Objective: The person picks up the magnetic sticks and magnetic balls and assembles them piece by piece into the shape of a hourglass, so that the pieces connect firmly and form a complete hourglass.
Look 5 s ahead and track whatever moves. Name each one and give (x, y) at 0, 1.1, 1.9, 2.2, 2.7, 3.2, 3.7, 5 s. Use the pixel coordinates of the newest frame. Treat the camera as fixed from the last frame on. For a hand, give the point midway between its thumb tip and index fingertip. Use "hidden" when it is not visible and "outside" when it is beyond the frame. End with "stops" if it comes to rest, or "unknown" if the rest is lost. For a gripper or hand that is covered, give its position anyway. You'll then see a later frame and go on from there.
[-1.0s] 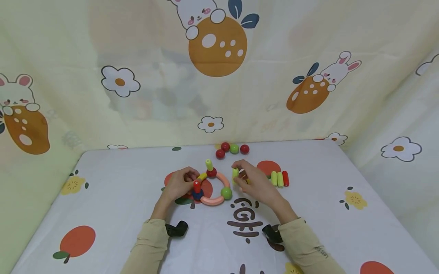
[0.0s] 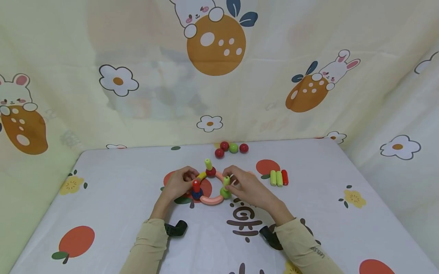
green magnetic ball: (233, 148) (233, 148) (233, 148) (233, 148) (232, 147) (232, 147) (233, 145) (233, 157)
right hand: (231, 182) (234, 177) (246, 156) (243, 151) (240, 145) (238, 146) (239, 145) (240, 155)

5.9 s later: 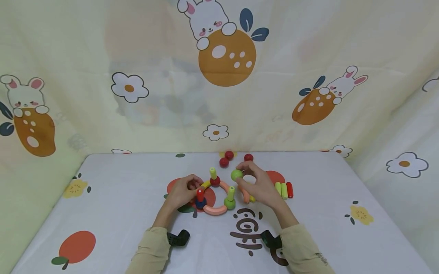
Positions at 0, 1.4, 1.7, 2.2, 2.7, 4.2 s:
light green magnetic stick: (231, 193) (231, 193) (231, 193) (232, 194) (225, 195) (223, 195)
green magnetic ball: (237, 176) (235, 183) (234, 183) (234, 184) (221, 184) (216, 186)
left hand: (210, 185) (210, 185) (210, 181) (210, 192) (213, 193) (222, 176)
right hand: (243, 173) (241, 181) (241, 182) (239, 194) (232, 194) (230, 195)

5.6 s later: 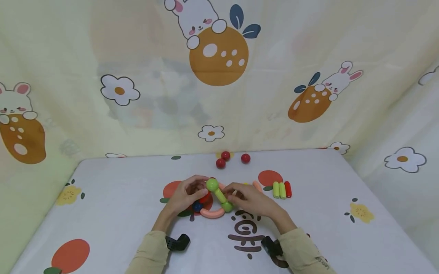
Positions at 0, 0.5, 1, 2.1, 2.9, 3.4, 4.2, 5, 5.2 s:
red magnetic stick: (288, 190) (288, 190) (288, 190) (288, 190) (274, 178) (263, 176) (249, 172) (226, 170) (221, 170)
right hand: (233, 194) (256, 182) (286, 176) (290, 184) (278, 172) (269, 170) (257, 165) (235, 163) (231, 163)

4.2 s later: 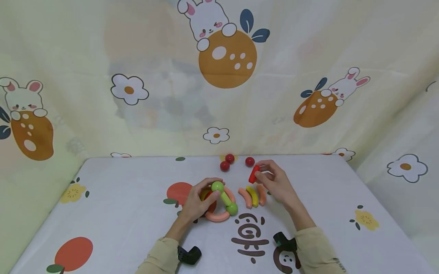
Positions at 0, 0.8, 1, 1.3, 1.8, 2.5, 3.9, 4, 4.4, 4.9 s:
red magnetic stick: (254, 174) (231, 172) (226, 172) (224, 173) (225, 173) (220, 176) (215, 178) stops
light green magnetic stick: (287, 195) (287, 195) (287, 195) (287, 195) (287, 195) (287, 195) (287, 192) (287, 189) (282, 183) (264, 177)
right hand: (262, 168) (241, 166) (236, 166) (234, 167) (258, 172) (295, 183) (290, 184) (289, 182) (286, 176) (270, 170)

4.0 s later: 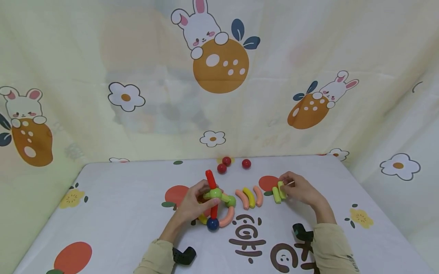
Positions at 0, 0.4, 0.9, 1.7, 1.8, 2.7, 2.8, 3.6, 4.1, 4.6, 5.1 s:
light green magnetic stick: (281, 190) (277, 184) (259, 178) (241, 176) (240, 176) (225, 177) (223, 177) (219, 179) (217, 177) stops
right hand: (284, 183) (281, 177) (265, 172) (249, 170) (248, 170) (234, 170) (232, 170) (228, 171) (224, 170) (223, 168) (245, 154)

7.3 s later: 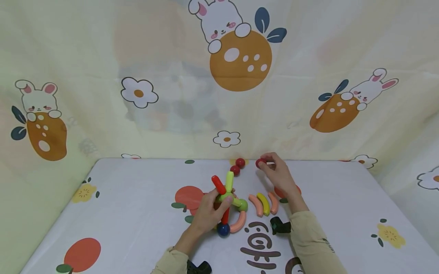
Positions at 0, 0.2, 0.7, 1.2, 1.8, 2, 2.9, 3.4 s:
red magnetic ball: (261, 164) (258, 161) (250, 157) (234, 160) (215, 164) (214, 165) (210, 172) (210, 172)
right hand: (266, 159) (263, 156) (257, 154) (242, 157) (225, 161) (223, 162) (216, 170) (217, 170)

